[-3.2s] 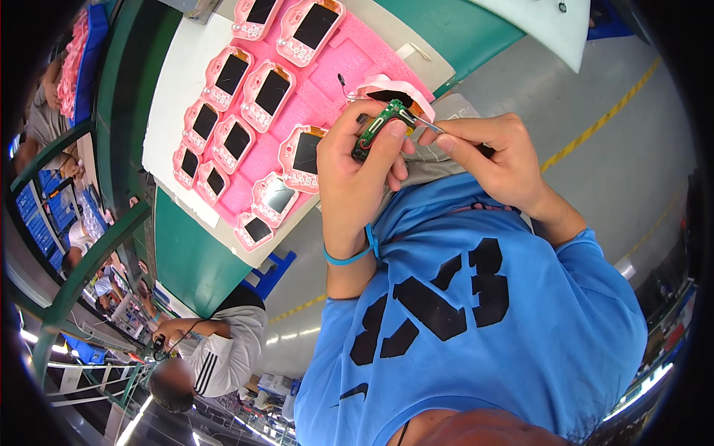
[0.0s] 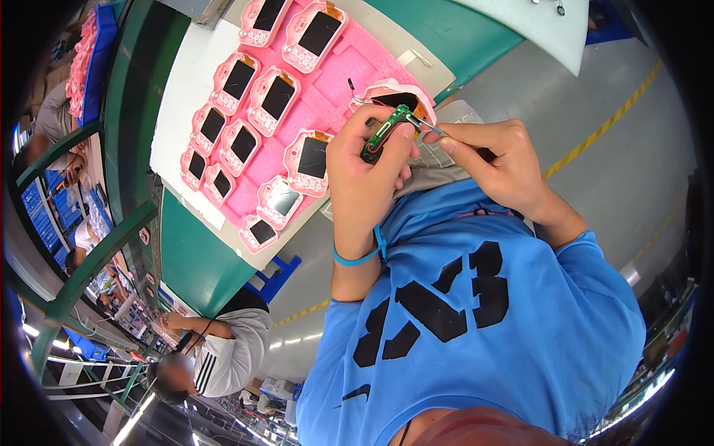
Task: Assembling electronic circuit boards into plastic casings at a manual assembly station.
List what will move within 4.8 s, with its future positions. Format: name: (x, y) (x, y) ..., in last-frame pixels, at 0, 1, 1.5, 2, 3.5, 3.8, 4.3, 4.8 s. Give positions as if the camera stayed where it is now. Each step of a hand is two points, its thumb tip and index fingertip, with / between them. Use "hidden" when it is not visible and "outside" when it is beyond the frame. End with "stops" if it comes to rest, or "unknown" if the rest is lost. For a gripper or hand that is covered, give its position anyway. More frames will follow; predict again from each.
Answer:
metal tweezers: hidden (442, 71) (439, 53) (435, 70) (297, 121) (330, 39) outside (578, 12)
green circuit board with battery: (385, 130) (422, 75) (418, 62) (232, 53) (127, 159) stops
pink casing with screen: (395, 103) (421, 62) (424, 55) (234, 50) (129, 160) stops
pink casing with screen: (310, 161) (310, 161) (310, 161) (310, 161) (320, 163) (356, 139) stops
left hand: (408, 128)/(402, 121) (393, 95)/(370, 43) (413, 92)/(387, 38) (231, 97)/(215, 98) outside outside outside outside

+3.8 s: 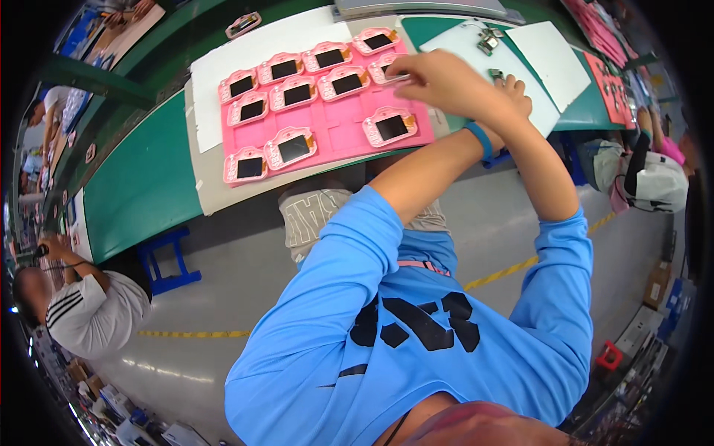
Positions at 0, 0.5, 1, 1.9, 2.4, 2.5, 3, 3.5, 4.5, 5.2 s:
metal tweezers: (399, 76) (525, 95) (535, 119) (556, 202) (508, 111) (506, 109) (432, 204) (383, 212) (444, 116) (418, 140)
pink casing with screen: (390, 127) (390, 127) (390, 127) (390, 127) (390, 127) (390, 127) (390, 127) (390, 127) (390, 127) (403, 119)
green circuit board with battery: (496, 76) (499, 74) (489, 64) (452, 110) (355, 137) (354, 145) (350, 158) (337, 190) (368, 164) (401, 103)
green circuit board with battery: hidden (512, 93) (494, 80) (517, 209) (494, 93) (494, 94) (500, 100) stops
left hand: (518, 110)/(514, 100) (508, 92)/(511, 84) (473, 51)/(480, 53) (440, 110)/(448, 103) (352, 127)/(356, 119) (345, 135)/(348, 129) (341, 152)/(347, 123) (342, 188)/(341, 140) (364, 181)/(364, 181) (396, 132)/(389, 110)
right hand: (409, 90)/(405, 80) (523, 103)/(517, 96) (495, 90)/(495, 76) (523, 189)/(521, 182) (504, 111)/(508, 103) (500, 109)/(505, 103) (405, 197)/(407, 177) (372, 224)/(365, 217) (447, 127)/(433, 143) (427, 142)/(420, 169)

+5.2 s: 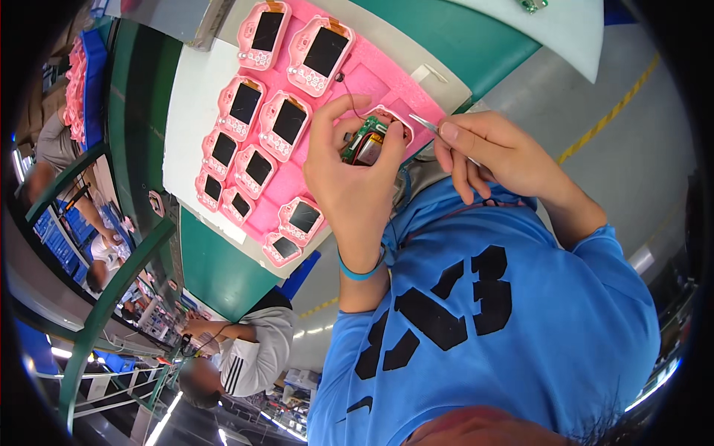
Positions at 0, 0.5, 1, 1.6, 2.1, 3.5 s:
metal tweezers: (431, 127) (414, 152) (413, 149) (412, 153) (411, 147) (425, 173)
pink casing with screen: (389, 127) (387, 139) (387, 136) (387, 137) (387, 136) (387, 154)
green circuit board with battery: (366, 143) (353, 154) (355, 156) (351, 156) (352, 155) (373, 184)
left hand: (395, 129)/(365, 107) (386, 139)/(355, 116) (389, 140)/(355, 115) (383, 141)/(350, 115) (385, 140)/(352, 113) (400, 182)/(391, 161)
right hand: (444, 126)/(452, 170) (432, 162)/(448, 199) (427, 155)/(443, 194) (427, 161)/(444, 198) (427, 157)/(440, 192) (435, 182)/(441, 189)

